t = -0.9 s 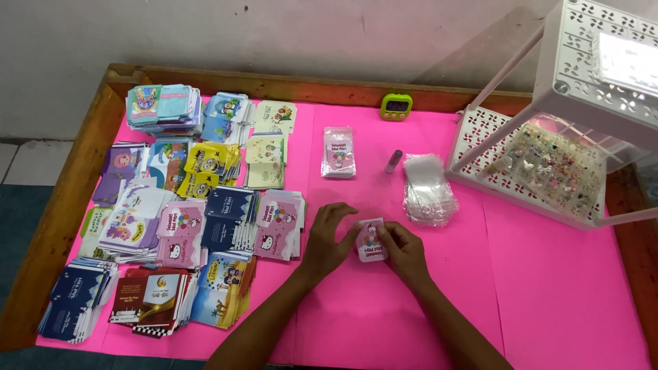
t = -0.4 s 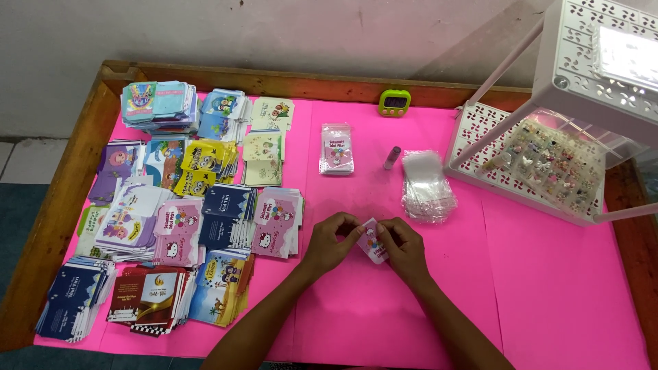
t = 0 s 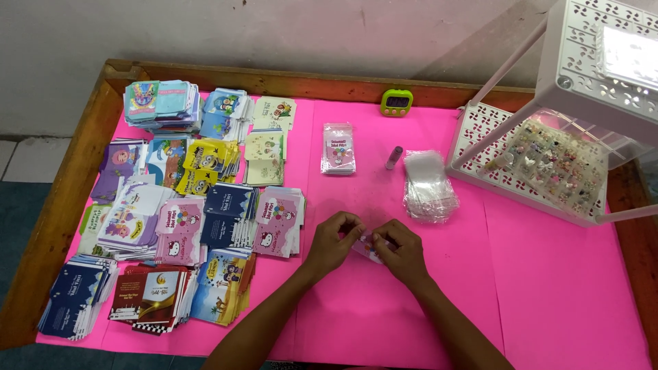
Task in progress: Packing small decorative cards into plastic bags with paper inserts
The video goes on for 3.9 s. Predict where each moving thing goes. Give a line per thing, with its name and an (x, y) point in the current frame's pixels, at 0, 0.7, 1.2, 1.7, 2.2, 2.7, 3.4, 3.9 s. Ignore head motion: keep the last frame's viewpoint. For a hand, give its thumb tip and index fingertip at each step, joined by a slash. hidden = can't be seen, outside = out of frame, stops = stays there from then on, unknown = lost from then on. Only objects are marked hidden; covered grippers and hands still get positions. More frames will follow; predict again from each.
pink Hello Kitty card: (369, 246) (370, 225) (375, 223) (372, 215) (375, 231) (377, 228) (373, 227) (371, 235)
small clear plastic bag: hidden hidden hidden hidden hidden (426, 184) (345, 208) (340, 203)
left hand: (362, 226)/(361, 226) (350, 212)/(352, 209) (366, 228)/(363, 230) (360, 220)/(356, 220) (367, 231)/(360, 224) (363, 237)/(366, 225) (345, 209)/(340, 197) (338, 207)/(336, 192)
right hand: (375, 233)/(370, 238) (375, 232)/(376, 230) (372, 235)/(381, 217) (384, 232)/(396, 211) (435, 201)/(439, 191) (429, 201)/(439, 189) (386, 228)/(385, 206) (365, 244)/(378, 221)

